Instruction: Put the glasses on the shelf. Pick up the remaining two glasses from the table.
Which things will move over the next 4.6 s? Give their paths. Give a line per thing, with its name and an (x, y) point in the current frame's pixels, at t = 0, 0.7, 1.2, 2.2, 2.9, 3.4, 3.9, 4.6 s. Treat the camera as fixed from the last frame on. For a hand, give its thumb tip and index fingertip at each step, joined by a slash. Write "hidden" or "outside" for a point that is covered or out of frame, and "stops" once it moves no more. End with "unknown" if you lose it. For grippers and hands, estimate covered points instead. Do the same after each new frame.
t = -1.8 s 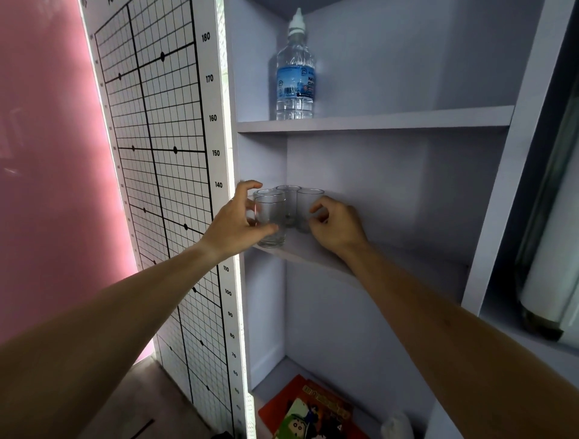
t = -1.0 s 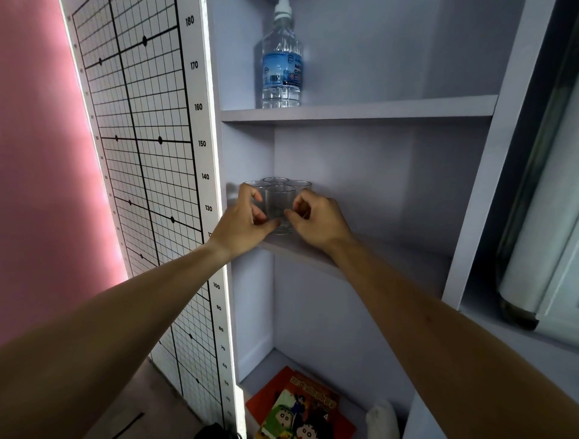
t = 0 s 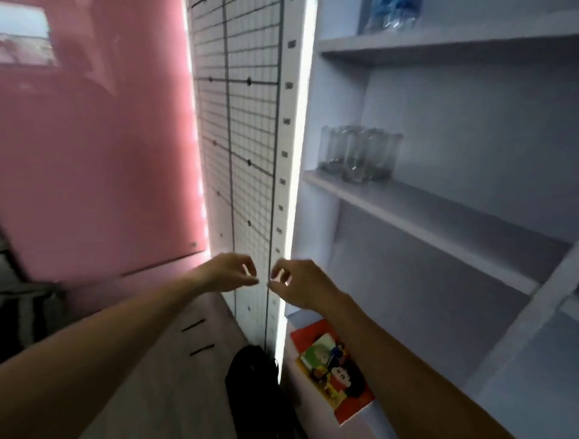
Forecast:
left hand: (254, 290)/(250, 286) outside outside outside outside outside outside outside
right hand: (270, 295)/(273, 291) outside outside (28, 397)/(45, 401) outside outside outside outside

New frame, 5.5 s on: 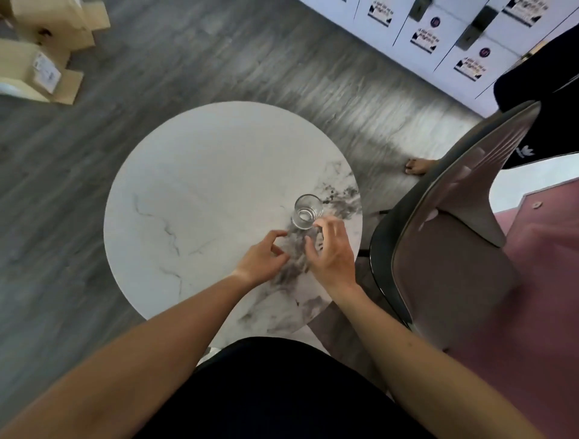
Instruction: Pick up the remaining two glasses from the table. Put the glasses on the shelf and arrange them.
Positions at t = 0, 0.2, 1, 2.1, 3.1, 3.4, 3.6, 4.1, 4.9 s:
clear drinking glass: (307, 212) (307, 212) (46, 234) hidden hidden hidden hidden hidden hidden
left hand: (288, 255)/(288, 235) (297, 239)/(292, 215) (74, 258)/(28, 237) unknown
right hand: (309, 239)/(317, 223) (307, 232)/(312, 218) (39, 253)/(49, 240) unknown

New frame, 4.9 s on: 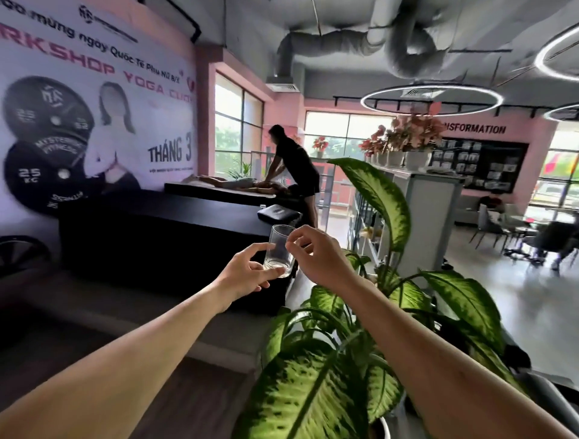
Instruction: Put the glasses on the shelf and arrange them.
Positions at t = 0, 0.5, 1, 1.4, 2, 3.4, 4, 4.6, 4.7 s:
clear drinking glass: (280, 251) (247, 216) (213, 205) (180, 190) (124, 183) outside outside outside outside
left hand: (284, 268)/(276, 246) (252, 226)/(245, 215) (215, 211)/(208, 204) (182, 195)/(177, 189) (127, 188)/(120, 183) outside outside outside outside
right hand: (286, 242)/(285, 243) (251, 210)/(250, 210) (213, 199)/(213, 199) (180, 184)/(179, 184) (124, 178)/(123, 178) outside outside outside outside

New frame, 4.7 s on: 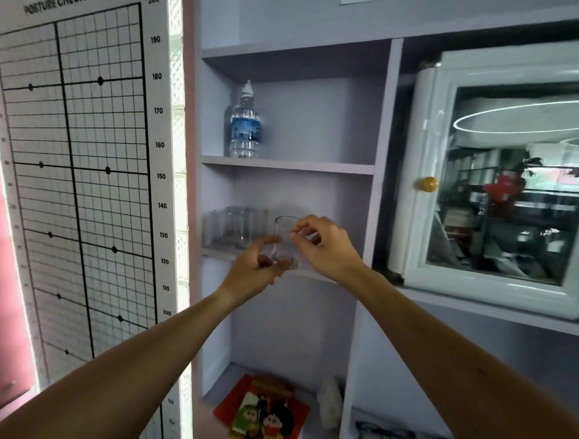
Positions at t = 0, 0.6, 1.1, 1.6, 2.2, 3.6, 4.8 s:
clear drinking glass: (237, 229) (237, 229) (237, 229) (237, 229) (246, 227) (293, 229) (287, 227)
clear drinking glass: (288, 243) (279, 234) (277, 230) (275, 228) stops
clear drinking glass: (215, 228) (215, 228) (215, 228) (215, 228) (215, 228) (215, 228) (231, 231)
left hand: (292, 258)/(282, 240) (284, 247)/(273, 237) (278, 246)/(265, 246) (279, 246)/(267, 243) (251, 238)/(237, 246) (293, 249)/(296, 237) (233, 241)/(226, 233)
right hand: (294, 234)/(293, 233) (283, 224)/(282, 224) (280, 223)/(282, 217) (279, 226)/(286, 223) (250, 222)/(251, 212) (303, 231)/(305, 223) (239, 222)/(238, 221)

